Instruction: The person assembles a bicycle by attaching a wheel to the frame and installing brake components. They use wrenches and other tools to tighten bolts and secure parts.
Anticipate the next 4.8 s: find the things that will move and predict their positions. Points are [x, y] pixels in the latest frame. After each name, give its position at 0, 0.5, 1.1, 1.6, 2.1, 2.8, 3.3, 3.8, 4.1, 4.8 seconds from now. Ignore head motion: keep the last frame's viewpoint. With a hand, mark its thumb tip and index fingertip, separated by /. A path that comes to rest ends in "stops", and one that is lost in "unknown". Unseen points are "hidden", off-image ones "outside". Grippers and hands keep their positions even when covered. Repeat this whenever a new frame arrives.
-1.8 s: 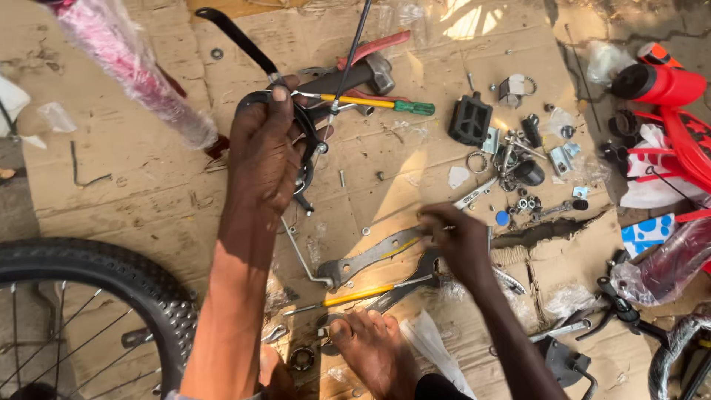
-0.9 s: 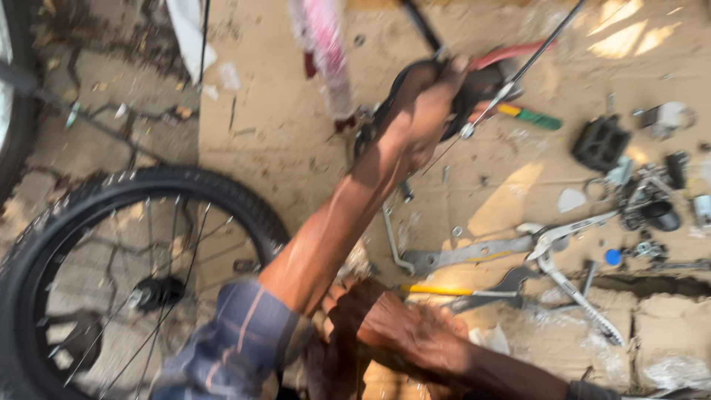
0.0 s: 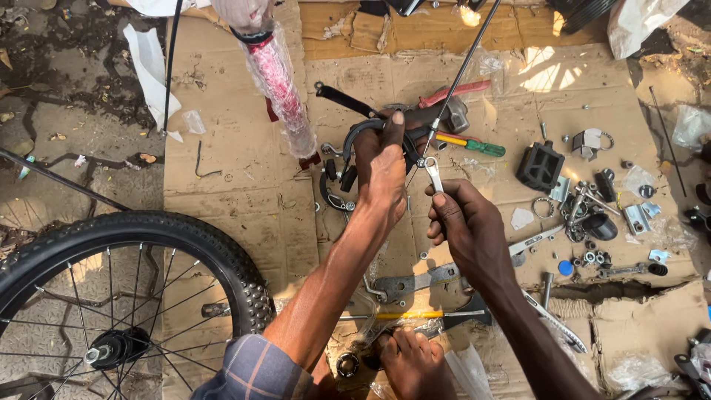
black brake caliper with bracket: [404, 147] [413, 158] [416, 155] [416, 171] [428, 173] [428, 175] [427, 175] [427, 177] [425, 182] [431, 192]
black brake cable: [464, 64] [477, 65] [593, 145] [477, 72] [526, 112] [457, 80] [487, 89] [483, 87] [479, 80] [551, 92]
silver ring wrench: [440, 194] [421, 230] [441, 201] [435, 248] [456, 207] [425, 283] stops
left hand: [398, 112]/[412, 118] [405, 127]/[414, 138] [427, 152]/[422, 148] [411, 141]/[421, 149] [443, 172]/[443, 190] [421, 154]/[433, 156] [415, 151]/[427, 155] [416, 144]/[432, 152] [415, 147]/[430, 156] [433, 163]/[448, 183]
right hand: [437, 201]/[425, 199] [426, 204]/[412, 210] [472, 195]/[456, 194] [436, 215]/[427, 220] [476, 203]/[472, 197] [434, 206]/[438, 194] [436, 209]/[436, 195] [443, 205]/[451, 192] [473, 191]/[464, 191] [544, 128]/[526, 133]

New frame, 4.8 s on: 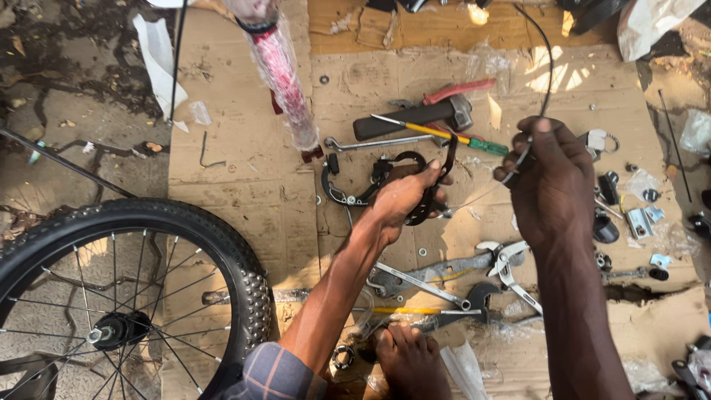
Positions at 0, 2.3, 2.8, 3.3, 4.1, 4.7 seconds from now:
black brake caliper with bracket: [428, 191] [238, 72] [249, 65] [249, 72] stops
black brake cable: [548, 94] [506, 83] stops
clear plastic fork wrap: [286, 89] [286, 89] [286, 89] [286, 89] [292, 106] [289, 87]
left hand: [431, 163]/[445, 182] [198, 21]/[237, 38] [212, 13]/[252, 27] [223, 19]/[263, 19] [216, 24]/[264, 12] [206, 17]/[261, 18]

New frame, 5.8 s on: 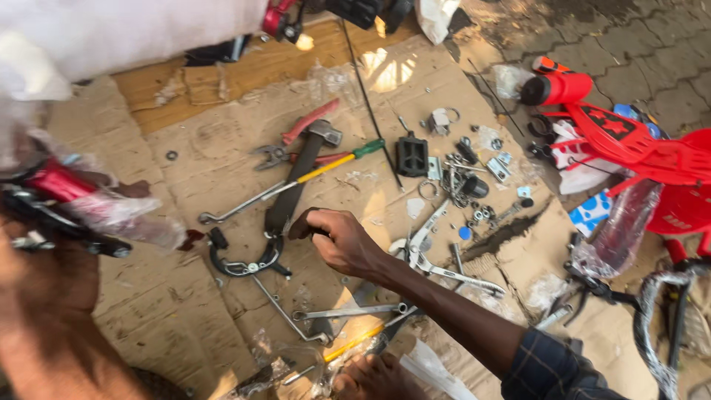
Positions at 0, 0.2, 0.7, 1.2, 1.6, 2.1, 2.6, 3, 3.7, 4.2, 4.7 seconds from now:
black brake caliper with bracket: [56, 222] [81, 233] [33, 219] [24, 218] [20, 213] [13, 204] [31, 200] [22, 209] [45, 200] stops
red fender in plastic wrap: [624, 228] [624, 228] [625, 215] [526, 179] [431, 205] [108, 106] [25, 157] outside outside outside outside
left hand: [43, 251]/[77, 228] [242, 313]/[256, 302] [16, 195]/[56, 174] outside outside outside outside/[26, 146] outside/[5, 198] outside/[26, 159] outside/[19, 161] outside/[22, 162]
right hand: [311, 233]/[294, 227] [353, 226]/[347, 214] [428, 275]/[429, 268] [330, 384]/[326, 373] [384, 244]/[386, 235] [251, 42]/[257, 49] [191, 82]/[175, 75] [168, 107]/[153, 99] [166, 137]/[166, 162] [81, 146]/[45, 144] [267, 276]/[246, 275]

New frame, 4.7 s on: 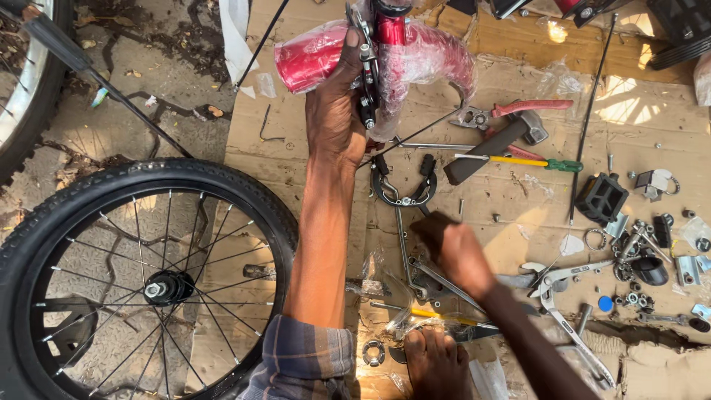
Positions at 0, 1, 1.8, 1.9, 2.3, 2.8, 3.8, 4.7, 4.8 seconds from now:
black brake caliper with bracket: [367, 72] [367, 64] [365, 69] [367, 66] [370, 69] [369, 66] [371, 74] [374, 89] [375, 92]
red fender in plastic wrap: [383, 53] [344, 54] [343, 56] [337, 53] [341, 55] [334, 53] [331, 51] [323, 56] [322, 58]
left hand: [351, 47]/[370, 41] [350, 41]/[360, 33] [349, 42]/[362, 35] [350, 43]/[366, 36] [355, 46]/[369, 38] [355, 44]/[373, 39] [361, 28]/[372, 19] [357, 33]/[363, 30] [360, 36]/[365, 34]
right hand: [427, 232]/[411, 219] [417, 29]/[417, 11] [445, 3]/[431, 22] [447, 14]/[430, 23] [461, 7]/[429, 7] [454, 11]/[425, 19] [416, 27]/[413, 11] [336, 0]/outside outside

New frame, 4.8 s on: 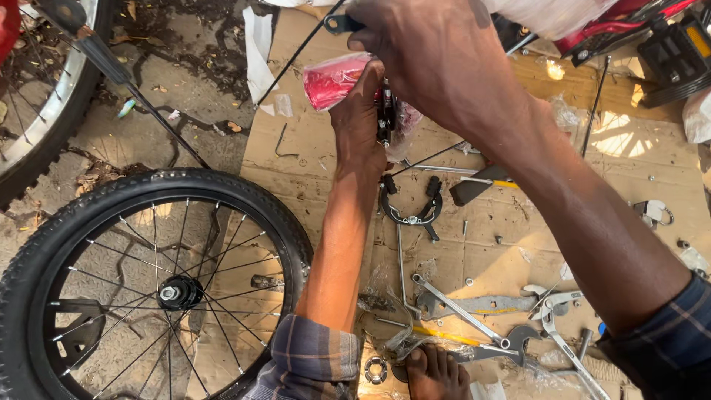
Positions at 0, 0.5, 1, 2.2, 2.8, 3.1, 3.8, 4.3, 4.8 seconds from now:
black brake caliper with bracket: [386, 113] [386, 106] [389, 100] [388, 89] [385, 98] stops
silver ring wrench: [461, 311] [461, 311] [461, 255] [485, 124] [521, 116] [447, 143] [456, 163] [441, 146] [508, 124]
red fender in plastic wrap: [339, 82] [386, 84] [390, 78] [356, 75] [359, 78] [347, 80] stops
left hand: [374, 64]/[378, 63] [386, 65]/[394, 66] [392, 55]/[399, 68] [386, 50]/[383, 45] [383, 60]/[377, 51] [383, 63]/[369, 52] [388, 67]/[378, 59] [385, 60]/[380, 51] [383, 55]/[376, 46]
right hand: [362, 34]/[363, 11] [467, 171]/[464, 172] [457, 234]/[452, 228] [449, 81]/[434, 65] [457, 70]/[447, 74] [430, 88]/[420, 68] [437, 86]/[428, 96] [426, 86]/[417, 83] [456, 66]/[451, 74]

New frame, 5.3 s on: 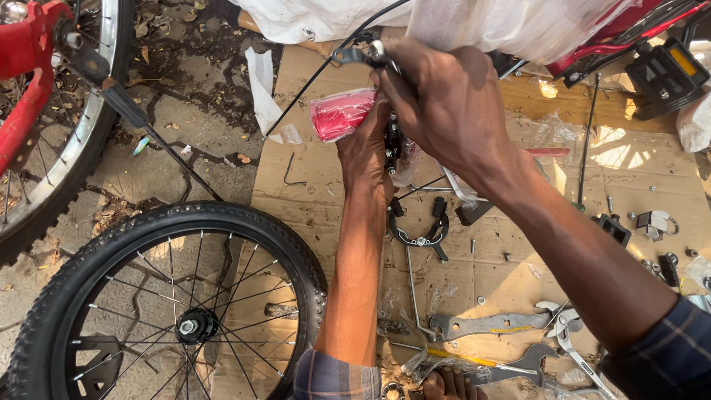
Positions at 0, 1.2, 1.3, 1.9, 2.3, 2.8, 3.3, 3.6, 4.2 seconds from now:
silver ring wrench: [447, 172] [445, 175] [448, 174] [450, 186] [444, 176] [522, 142] [449, 179] [446, 176] [441, 180]
right hand: [386, 69]/[389, 72] [428, 128]/[414, 112] [436, 127]/[425, 124] [428, 121]/[416, 119] [429, 130]/[418, 125] [464, 108]/[461, 104] [435, 133]/[425, 94] [439, 141]/[428, 117] [425, 139]/[414, 105]

